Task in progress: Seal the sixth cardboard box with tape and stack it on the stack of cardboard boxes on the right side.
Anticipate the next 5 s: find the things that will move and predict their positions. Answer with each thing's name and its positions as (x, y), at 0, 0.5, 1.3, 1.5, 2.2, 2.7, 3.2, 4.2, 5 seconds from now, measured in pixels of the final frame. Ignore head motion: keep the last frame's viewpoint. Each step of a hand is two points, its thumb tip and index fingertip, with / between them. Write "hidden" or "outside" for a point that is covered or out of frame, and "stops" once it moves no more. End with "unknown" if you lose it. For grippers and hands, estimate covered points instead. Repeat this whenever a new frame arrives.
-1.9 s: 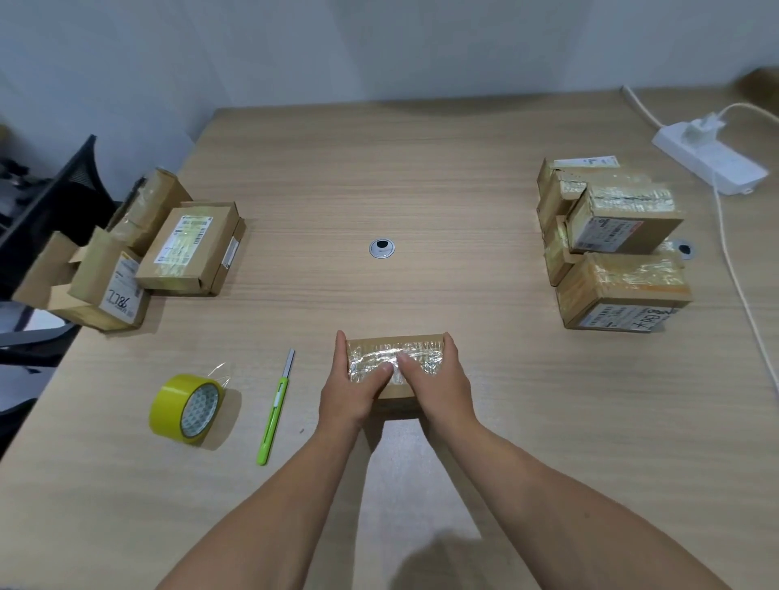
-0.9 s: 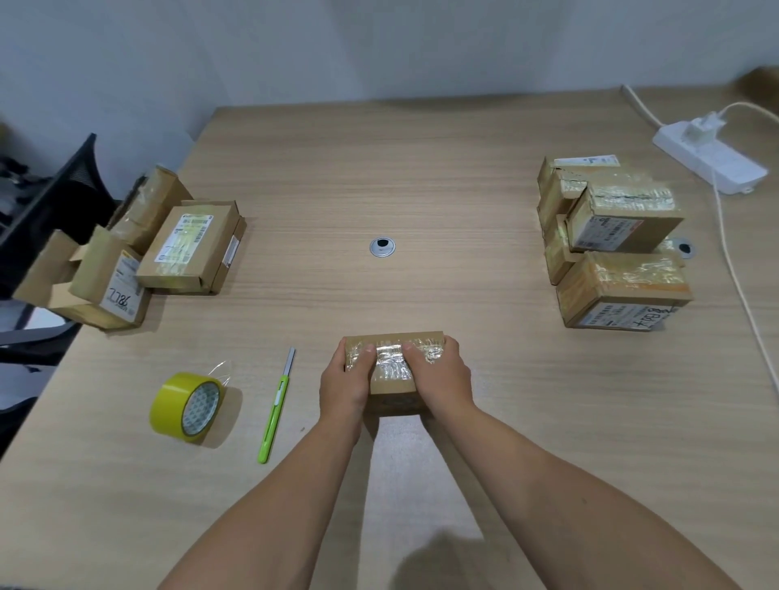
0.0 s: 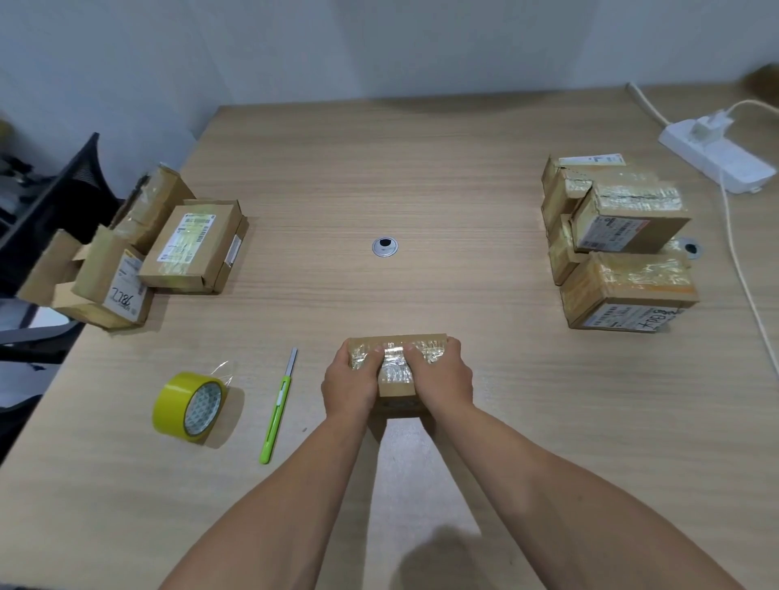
small taped cardboard box with round logo: (397, 369) (398, 369) (399, 372) (395, 371) (385, 364) stops
left hand: (380, 346)/(372, 344) (378, 356)/(357, 338) (362, 363)/(350, 340) (352, 364)/(355, 345) (342, 341)/(359, 337) (368, 326)/(368, 334) (345, 340)/(362, 354) (359, 354)/(369, 337) (365, 362)/(366, 336)
right hand: (408, 342)/(444, 338) (414, 347)/(444, 332) (431, 354)/(437, 338) (452, 357)/(443, 361) (417, 339)/(409, 329) (381, 325)/(405, 333) (406, 325)/(401, 335) (403, 343)/(401, 331) (407, 337)/(414, 325)

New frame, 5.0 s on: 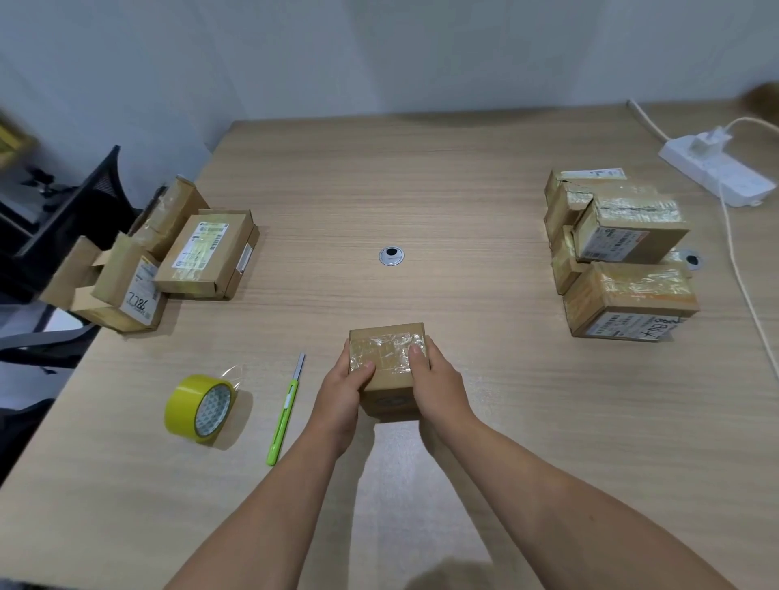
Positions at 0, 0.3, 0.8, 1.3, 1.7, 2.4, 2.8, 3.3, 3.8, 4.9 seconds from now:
small taped cardboard box with round logo: (388, 365) (389, 367) (394, 374) (389, 383) (387, 383) (387, 384) stops
left hand: (372, 366)/(373, 341) (361, 360)/(366, 338) (340, 365)/(345, 352) (351, 360)/(355, 363) (375, 366)/(358, 366) (347, 371)/(363, 365) (381, 386)/(349, 361) (356, 390)/(354, 363) (342, 373)/(362, 370) (338, 374)/(354, 369)
right hand: (413, 341)/(420, 331) (430, 338)/(406, 342) (427, 354)/(425, 362) (408, 357)/(425, 353) (380, 363)/(429, 352) (423, 358)/(426, 349) (384, 380)/(431, 343) (405, 378)/(437, 340) (413, 361)/(431, 344) (439, 349)/(426, 364)

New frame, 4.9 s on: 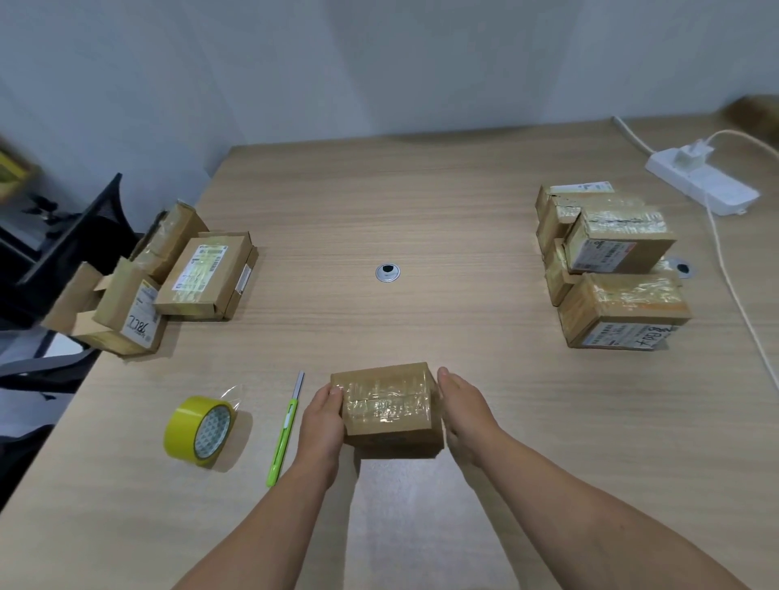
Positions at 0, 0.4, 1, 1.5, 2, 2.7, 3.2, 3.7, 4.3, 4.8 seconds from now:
small taped cardboard box with round logo: (387, 405) (392, 391) (390, 400) (371, 397) (370, 399) (371, 400) (370, 400) (373, 401) (370, 391) (377, 407)
left hand: (337, 391)/(353, 386) (338, 392)/(352, 388) (350, 372)/(357, 367) (361, 366)/(360, 370) (345, 376)/(359, 385) (333, 372)/(356, 383) (354, 389)/(359, 372) (341, 388)/(346, 372) (318, 386)/(333, 379) (329, 381)/(343, 392)
right hand: (436, 363)/(424, 379) (442, 364)/(421, 365) (425, 365)/(425, 347) (383, 363)/(405, 347) (387, 365)/(403, 350) (384, 366)/(408, 348) (375, 383)/(393, 369) (390, 379)/(399, 365) (418, 375)/(416, 383) (401, 380)/(425, 372)

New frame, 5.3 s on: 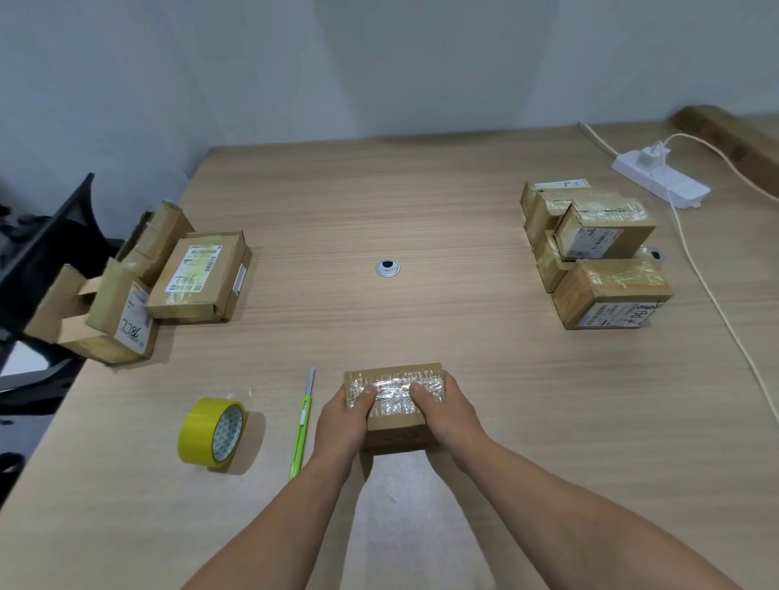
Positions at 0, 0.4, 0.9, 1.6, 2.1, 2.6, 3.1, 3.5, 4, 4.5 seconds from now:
small taped cardboard box with round logo: (394, 404) (394, 406) (405, 407) (492, 375) (551, 326) (611, 269) (617, 258) stops
left hand: (371, 385)/(374, 385) (360, 391)/(371, 386) (379, 382)/(370, 380) (494, 360)/(469, 359) (564, 308)/(542, 306) (623, 250)/(633, 273) (661, 221)/(612, 232) (652, 218)/(606, 234) (657, 223)/(617, 235) (608, 262)/(570, 262)
right hand: (413, 379)/(435, 365) (426, 380)/(442, 365) (439, 383)/(453, 381) (574, 352)/(556, 364) (665, 304)/(636, 318) (740, 242)/(692, 248) (743, 235)/(704, 239) (729, 238)/(695, 241) (734, 240)/(702, 241) (708, 297)/(681, 309)

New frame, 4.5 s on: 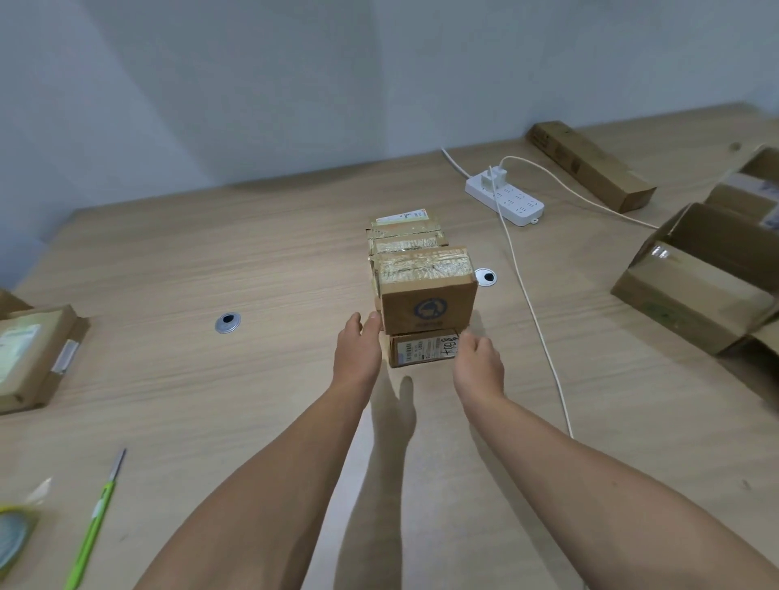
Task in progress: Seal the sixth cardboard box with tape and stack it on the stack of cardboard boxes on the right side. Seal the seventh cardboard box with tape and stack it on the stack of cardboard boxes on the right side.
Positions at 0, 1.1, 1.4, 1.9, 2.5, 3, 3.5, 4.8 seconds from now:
flat cardboard box with green-white shipping label: (29, 355) (29, 355) (29, 355) (29, 355) (29, 355) (29, 355) (25, 355) (96, 395)
left hand: (370, 311)/(355, 309) (67, 537)/(77, 525) outside/(4, 588) outside outside outside outside (20, 409)/(24, 400)
right hand: (472, 332)/(462, 344) (168, 484)/(170, 507) (89, 540)/(90, 571) (35, 541)/(38, 569) (18, 467)/(17, 493) (11, 404)/(23, 414) (9, 377)/(63, 380) (127, 434)/(130, 429)

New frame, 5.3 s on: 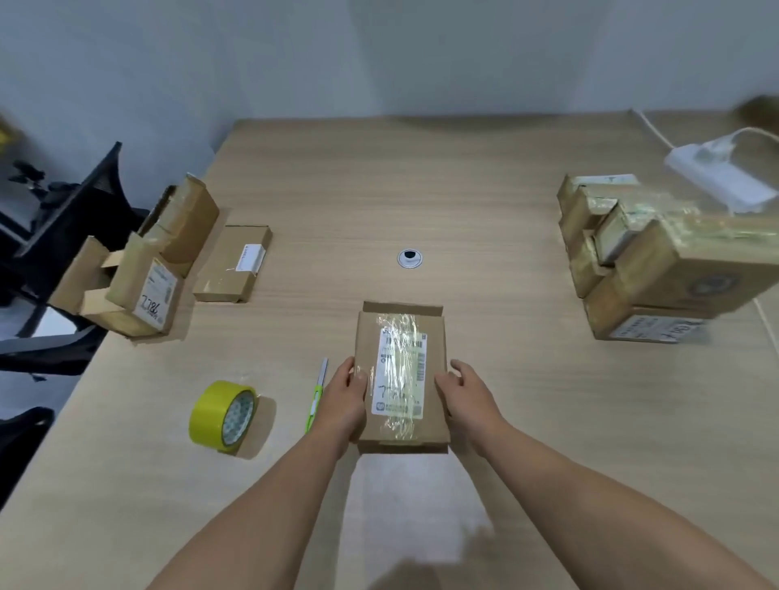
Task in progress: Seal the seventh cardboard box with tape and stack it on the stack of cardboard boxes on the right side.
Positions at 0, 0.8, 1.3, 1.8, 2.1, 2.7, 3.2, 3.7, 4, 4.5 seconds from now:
flat cardboard box with green-white shipping label: (400, 375) (409, 385) (399, 366) (406, 416) (400, 422) (400, 407) stops
yellow tape roll: (223, 416) (223, 416) (223, 416) (223, 416) (223, 416) (223, 416) (223, 416) (232, 418) (229, 422) (238, 429)
left hand: (360, 369)/(366, 356) (368, 386)/(374, 364) (357, 378)/(361, 349) (362, 404)/(369, 399) (359, 407)/(362, 405) (315, 372)/(317, 364) (185, 374)/(196, 378) (223, 380)/(228, 390) (230, 383)/(229, 391) (241, 388)/(233, 391)
right hand: (441, 374)/(449, 360) (440, 344)/(463, 303) (429, 328)/(434, 304) (436, 358)/(436, 340) (432, 365)/(438, 347) (397, 338)/(394, 325) (271, 384)/(280, 395) (254, 383)/(255, 398) (255, 395)/(254, 395) (251, 400)/(253, 393)

